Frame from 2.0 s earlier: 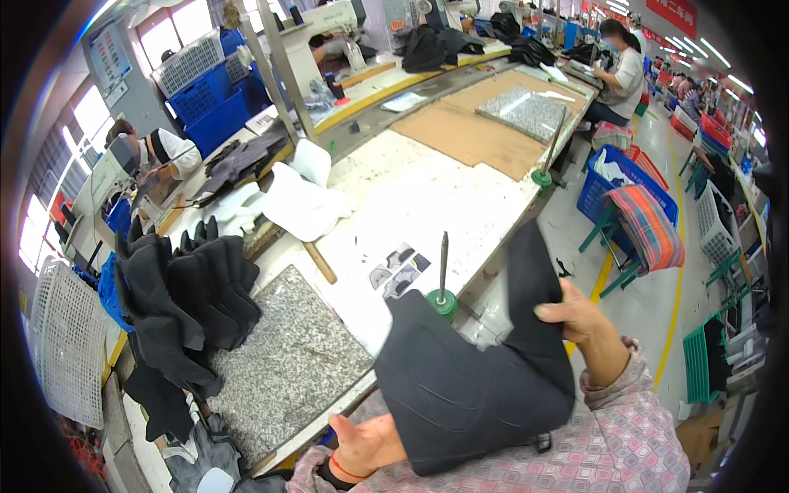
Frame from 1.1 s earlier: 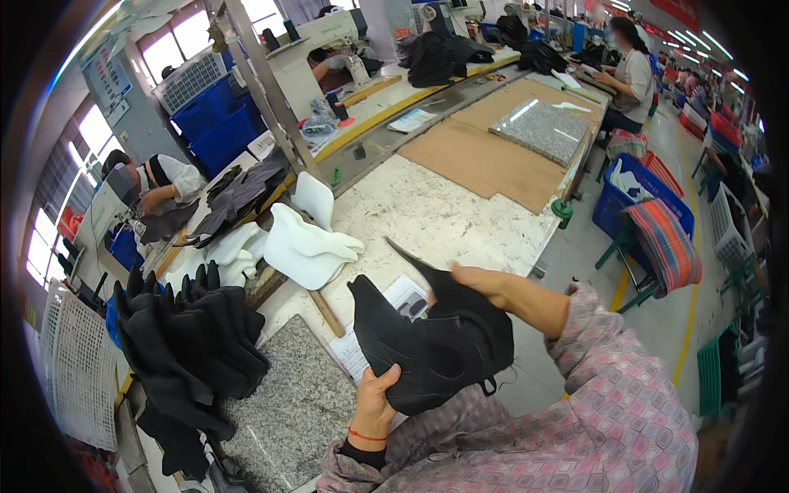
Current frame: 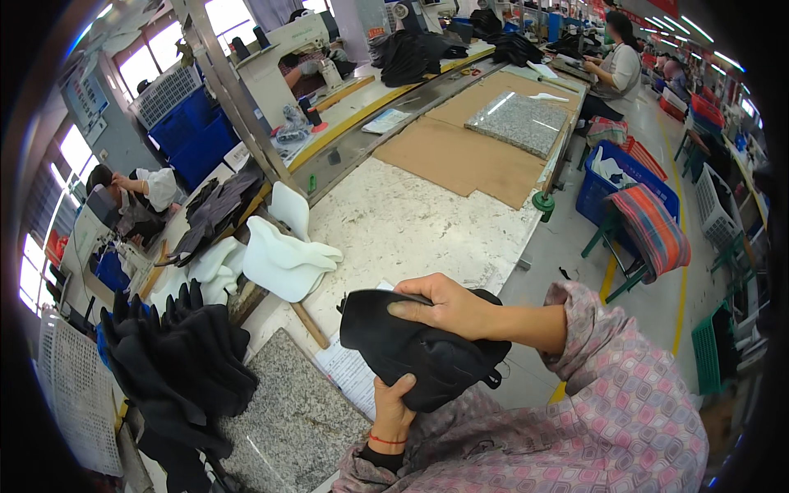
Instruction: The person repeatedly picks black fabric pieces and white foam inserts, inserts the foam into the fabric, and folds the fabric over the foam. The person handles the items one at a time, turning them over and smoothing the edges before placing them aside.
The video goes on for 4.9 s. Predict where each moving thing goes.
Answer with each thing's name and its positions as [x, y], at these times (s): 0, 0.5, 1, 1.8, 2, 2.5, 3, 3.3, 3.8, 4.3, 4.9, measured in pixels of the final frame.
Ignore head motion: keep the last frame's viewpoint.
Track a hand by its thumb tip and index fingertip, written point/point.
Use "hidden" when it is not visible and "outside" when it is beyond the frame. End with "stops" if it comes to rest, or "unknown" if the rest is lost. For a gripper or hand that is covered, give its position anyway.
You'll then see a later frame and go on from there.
black fabric shoe upper with foam padding: [419, 350] [412, 342] [425, 353] [428, 362] [425, 358] [417, 357] [397, 330] [394, 324] [398, 314] [418, 321] [412, 321]
left hand: [411, 373]/[400, 342] [415, 370]/[400, 345] [413, 376]/[408, 353] [389, 357]/[406, 342] [384, 351]/[403, 340] [426, 421]/[409, 382] [354, 358]/[361, 340] [342, 359]/[362, 342] [337, 352]/[355, 335] [363, 330]/[381, 321] [351, 374]/[361, 347]
right hand: [387, 310]/[387, 309] [388, 302]/[391, 297] [396, 291]/[400, 286] [384, 277]/[387, 271] [377, 274]/[379, 268] [389, 271]/[388, 276] [394, 246]/[403, 244] [393, 238]/[404, 238] [423, 253]/[418, 257] [446, 278]/[416, 287] [445, 279]/[430, 250]

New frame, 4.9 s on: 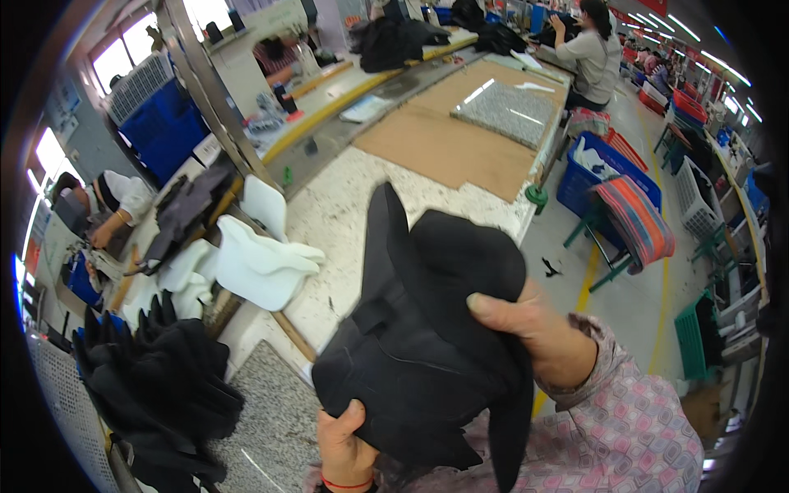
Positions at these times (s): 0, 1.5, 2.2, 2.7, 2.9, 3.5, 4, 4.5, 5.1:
black fabric shoe upper with foam padding: [422, 339] [416, 333] [411, 336] [418, 330] [424, 327] [394, 328] [457, 362] [448, 349] [441, 375]
left hand: [352, 398]/[358, 364] [371, 349]/[383, 329] [371, 349]/[389, 333] [378, 349]/[379, 322] [385, 356]/[382, 327] [371, 378]/[357, 359] [467, 363]/[452, 321] [464, 356]/[433, 327] [446, 361]/[406, 336]
right hand: [470, 297]/[442, 258] [421, 281]/[400, 302] [407, 286]/[397, 289] [421, 292]/[408, 283] [430, 294]/[418, 287] [405, 295]/[390, 280] [409, 293]/[406, 253] [470, 312]/[467, 303] [454, 315]/[452, 303]

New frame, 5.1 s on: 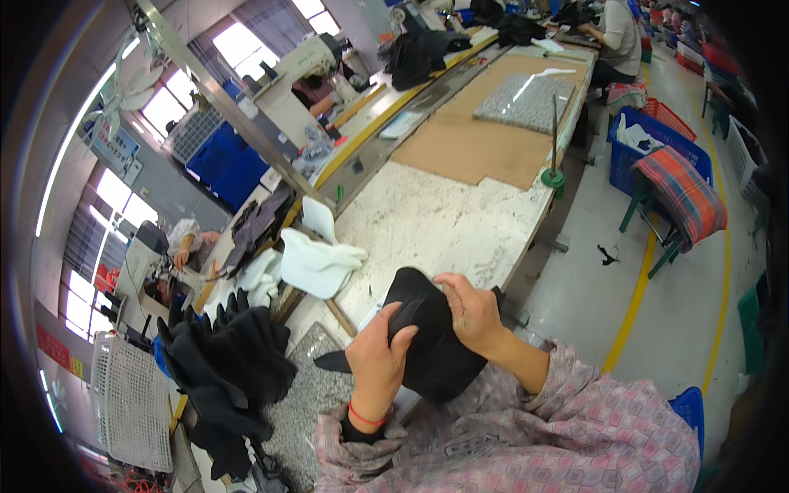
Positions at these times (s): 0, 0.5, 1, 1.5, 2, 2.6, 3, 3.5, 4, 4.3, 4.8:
black fabric shoe upper with foam padding: [425, 335] [420, 341] [425, 336] [427, 343] [435, 346] [452, 338] [434, 349] [432, 352] [474, 320] [467, 319] [455, 356]
left hand: [425, 322]/[395, 301] [428, 315]/[401, 311] [436, 295]/[415, 294] [465, 283]/[438, 296] [458, 311]/[429, 281] [442, 321]/[413, 296] [437, 331]/[408, 312] [435, 322]/[406, 309] [465, 313]/[437, 294] [473, 317]/[445, 295] [463, 334]/[433, 309]
right hand: [439, 287]/[436, 277] [429, 296]/[425, 286] [447, 284]/[441, 274] [463, 323]/[466, 307] [454, 318]/[449, 307] [462, 287]/[457, 275] [395, 273]/[423, 282] [412, 261]/[429, 279] [460, 242]/[483, 263] [408, 278]/[408, 296] [410, 298]/[409, 295]

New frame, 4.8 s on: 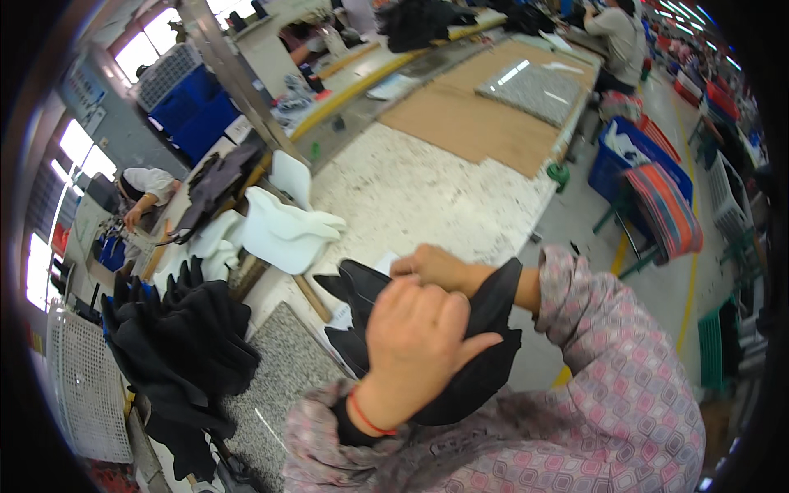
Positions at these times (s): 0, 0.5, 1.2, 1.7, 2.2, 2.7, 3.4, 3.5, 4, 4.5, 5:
black fabric shoe upper with foam padding: [462, 357] [476, 329] [460, 362] [469, 358] [458, 351] [415, 359] [441, 369] [457, 370] [440, 360] [433, 492] outside
left hand: [485, 338]/[457, 308] [437, 344]/[434, 306] [425, 343]/[416, 308] [426, 340]/[416, 308] [434, 336]/[422, 300] [323, 345]/[310, 314] [385, 359]/[353, 321] [434, 358]/[433, 311] [439, 339]/[445, 302] outside/[377, 460] outside/[384, 473]
right hand: [401, 283]/[400, 279] [412, 247]/[416, 248] [422, 293]/[456, 290] [461, 338]/[442, 303] [458, 328]/[426, 291] [461, 335]/[427, 300] [453, 343]/[426, 305] [455, 342]/[429, 298] [461, 331]/[452, 299] [424, 482]/[396, 454] outside/[405, 473]

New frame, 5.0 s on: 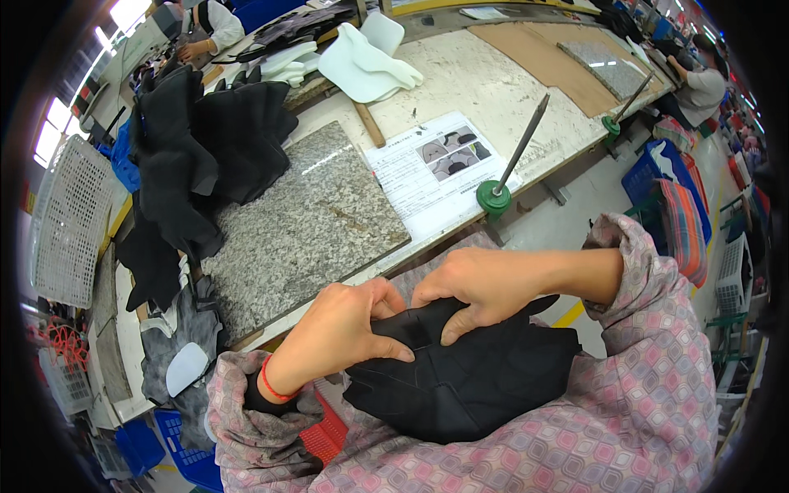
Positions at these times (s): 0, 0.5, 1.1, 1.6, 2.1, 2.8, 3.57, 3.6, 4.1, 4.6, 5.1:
black fabric shoe upper with foam padding: [462, 370] [478, 350] [476, 327] [463, 289] [264, 152] [305, 159] [331, 214] [343, 244] [338, 272] [338, 277] [346, 277]
left hand: [403, 359]/[396, 307] [414, 331]/[423, 295] [398, 320]/[412, 283] [391, 318]/[390, 291] [224, 198]/[240, 186] [324, 242]/[309, 222] [320, 272]/[301, 236] [330, 285]/[316, 249] [310, 258]/[301, 242] [315, 266]/[309, 252] [309, 259]/[313, 247]
right hand: [452, 343]/[424, 309] [470, 327]/[462, 295] [468, 287]/[442, 256] [424, 237]/[403, 200] [369, 147]/[364, 98] [408, 234]/[399, 221] [369, 229]/[348, 212] [374, 245]/[355, 228] [386, 231]/[350, 224] [348, 235]/[339, 216] [354, 224]/[361, 210]

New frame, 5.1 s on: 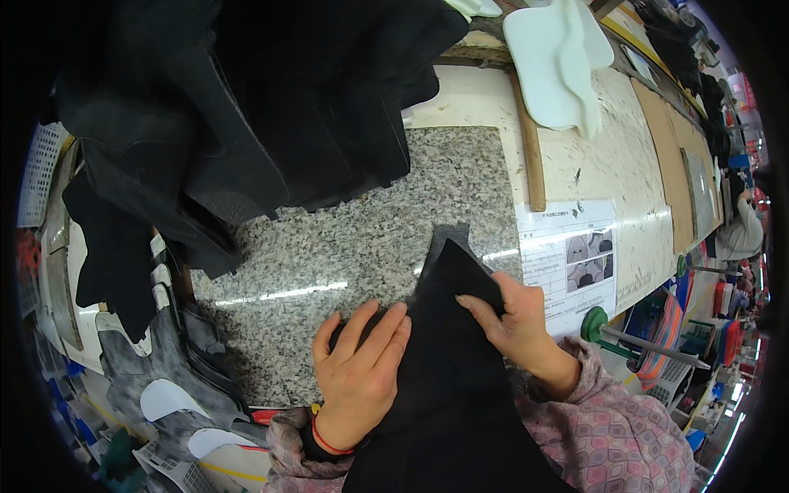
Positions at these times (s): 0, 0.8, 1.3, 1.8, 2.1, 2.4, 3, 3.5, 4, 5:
left hand: [391, 342]/[399, 323] [414, 327]/[415, 319] [412, 314]/[403, 308] [411, 300]/[422, 293] [413, 304]/[423, 293] [417, 306]/[416, 300] [420, 308]/[435, 280] [420, 310]/[434, 276] [421, 303]/[432, 278] [327, 276]/[309, 234]
right hand: [460, 301]/[478, 289] [475, 289]/[498, 289] [476, 282]/[493, 270] [467, 269]/[483, 257] [473, 284]/[486, 288] [469, 295]/[490, 297] [450, 231]/[463, 224] [454, 229]/[468, 228] [454, 223]/[469, 197] [380, 289]/[400, 210]

